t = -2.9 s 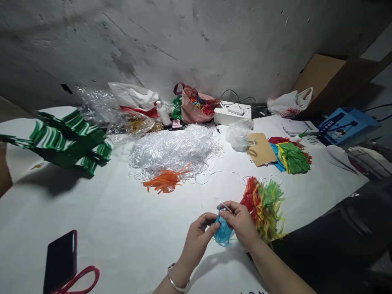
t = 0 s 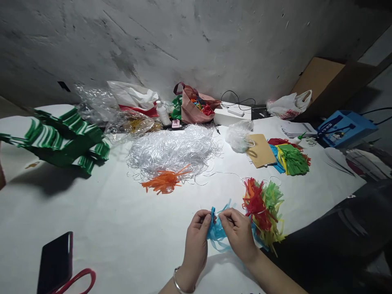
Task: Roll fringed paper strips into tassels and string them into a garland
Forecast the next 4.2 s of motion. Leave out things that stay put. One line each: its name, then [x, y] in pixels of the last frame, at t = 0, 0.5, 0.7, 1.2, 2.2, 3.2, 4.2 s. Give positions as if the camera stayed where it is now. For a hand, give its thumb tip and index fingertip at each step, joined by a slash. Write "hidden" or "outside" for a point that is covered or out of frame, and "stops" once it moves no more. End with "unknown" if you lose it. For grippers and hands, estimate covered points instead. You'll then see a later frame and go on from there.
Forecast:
blue paper tassel: [217, 229] [218, 230] [216, 227] [237, 207] [253, 195] stops
orange paper tassel: [164, 180] [164, 180] [164, 180] [164, 180] [209, 209] [221, 234] [223, 226]
white string with threading needle: [221, 212] [214, 213] [217, 213] [207, 205] [215, 219] [230, 211] [233, 216]
left hand: [210, 214]/[210, 216] [214, 215]/[216, 211] [211, 209]/[213, 213] [185, 185]/[190, 184] [200, 211]/[196, 205] [217, 221]/[218, 224] [216, 223]/[217, 224]
right hand: [222, 216]/[220, 222] [217, 214]/[217, 221] [219, 214]/[219, 220] [211, 207]/[209, 216] [210, 214]/[207, 213] [221, 215]/[216, 217] [220, 217]/[218, 220]

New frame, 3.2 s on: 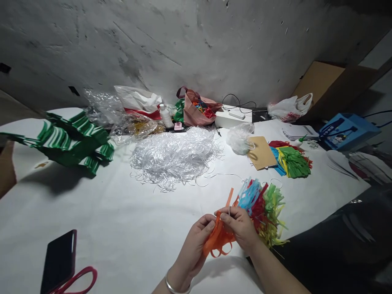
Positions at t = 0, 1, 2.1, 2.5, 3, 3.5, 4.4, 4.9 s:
orange paper tassel: [220, 234] [223, 226] [228, 214] [225, 216] [218, 231] [214, 230] [217, 226] [219, 224]
white string with threading needle: [229, 212] [232, 216] [216, 229] [215, 229] [216, 224] [216, 211] [211, 220] [218, 223]
left hand: [216, 221]/[217, 224] [216, 222]/[216, 224] [214, 222]/[214, 223] [211, 221]/[211, 224] [214, 224]/[213, 224] [204, 219]/[204, 221] [209, 220]/[206, 221] [210, 221]/[208, 223]
right hand: [220, 215]/[215, 217] [219, 217]/[217, 220] [218, 220]/[213, 222] [217, 222]/[212, 225] [218, 223]/[213, 224] [223, 213]/[221, 224] [215, 221]/[216, 232] [218, 221]/[221, 233]

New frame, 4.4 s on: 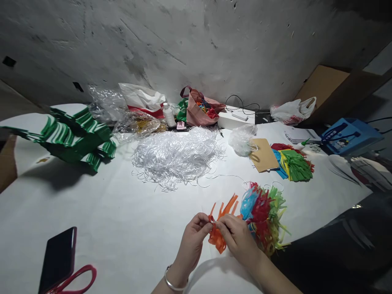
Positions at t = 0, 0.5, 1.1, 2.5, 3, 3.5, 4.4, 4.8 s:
blue paper tassel: [249, 203] [249, 203] [249, 203] [249, 203] [249, 203] [249, 203] [215, 165] [199, 180]
orange paper tassel: [220, 229] [222, 226] [224, 226] [226, 202] [229, 192] [229, 190] [188, 206] [187, 202]
multicolored tassel garland: [266, 216] [266, 216] [266, 216] [247, 214] [249, 212] [245, 214] [201, 198] [208, 199]
white string with threading needle: [216, 222] [222, 226] [219, 227] [189, 204] [196, 200] [200, 197] [267, 196] [259, 190]
left hand: [213, 222]/[209, 223] [214, 223]/[212, 225] [216, 226]/[210, 223] [209, 216]/[205, 201] unknown
right hand: [219, 223]/[220, 234] [222, 224]/[224, 235] [225, 230]/[227, 239] [220, 215]/[221, 217] [234, 202]/[231, 208] [267, 197]/[261, 191] [309, 178]/[307, 183] [283, 183]/[285, 186]

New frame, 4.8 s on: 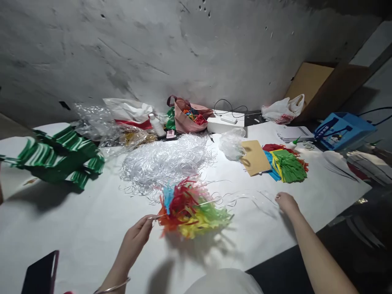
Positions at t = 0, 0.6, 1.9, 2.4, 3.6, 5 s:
blue paper tassel: [168, 198] [170, 201] [179, 211] [189, 217] [182, 209] [182, 211]
orange paper tassel: [167, 219] [165, 222] [181, 225] [191, 237] [176, 223] [179, 217]
multicolored tassel garland: [193, 212] [190, 216] [212, 215] [218, 212] [212, 214] [218, 208]
white string with threading needle: [245, 198] [156, 230] [180, 230] [151, 239] [155, 219] [137, 220]
left hand: [156, 219]/[159, 219] [148, 223]/[154, 224] [177, 231]/[184, 232] [126, 236]/[131, 237] [205, 226]/[204, 221] [111, 222]/[118, 223]
right hand: [272, 188]/[274, 191] [211, 208]/[207, 210] [199, 227]/[198, 222] [234, 203]/[229, 197] [215, 216]/[213, 216] [269, 202]/[269, 205]

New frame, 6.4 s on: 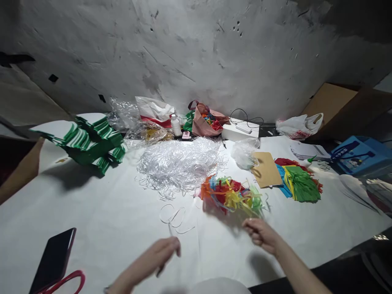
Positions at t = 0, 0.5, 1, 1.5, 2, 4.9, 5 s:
orange paper tassel: [206, 189] [216, 190] [249, 204] [280, 197] [292, 205] [207, 202] [207, 202]
multicolored tassel garland: [232, 197] [236, 207] [253, 216] [282, 215] [282, 220] [255, 200] [255, 200]
white string with threading needle: [175, 220] [199, 230] [216, 230] [235, 213] [242, 211] [185, 227] [184, 226]
pink paper tassel: hidden [204, 193] [217, 195] [226, 197] [231, 196] [218, 195] [218, 195]
left hand: [180, 239]/[177, 256] [201, 240]/[204, 234] unknown
right hand: [245, 217]/[244, 224] [233, 220]/[231, 230] [276, 216]/[272, 226] [307, 210]/[298, 220] [303, 214]/[296, 226] [250, 218]/[245, 214] [248, 216]/[244, 215]

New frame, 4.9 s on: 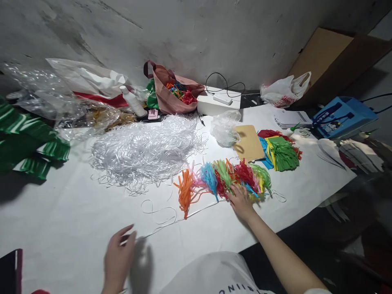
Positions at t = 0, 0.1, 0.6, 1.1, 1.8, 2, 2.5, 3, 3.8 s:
blue paper tassel: [209, 177] [209, 177] [209, 177] [210, 175] [211, 176] [207, 179] [192, 186] [195, 188] [198, 186]
orange paper tassel: [185, 190] [185, 190] [185, 190] [185, 190] [185, 190] [188, 184] [178, 183] [182, 189] [182, 185]
white string with threading needle: [158, 223] [154, 224] [154, 224] [154, 224] [154, 224] [155, 221] [148, 219] [157, 222] [146, 219]
left hand: [138, 234]/[134, 227] [165, 223]/[164, 217] [226, 202]/[227, 198] [212, 203]/[216, 199] [212, 200]/[216, 200] [203, 203]/[205, 205] [176, 211]/[178, 211] [192, 218]/[194, 216] [189, 214]/[193, 205]
right hand: [231, 198]/[226, 195] [229, 196]/[225, 196] [228, 200]/[225, 200] [239, 199]/[237, 191] [224, 199]/[222, 201] [236, 196]/[233, 198] [244, 191]/[240, 190] [199, 217]/[195, 219] [237, 198]/[236, 197]

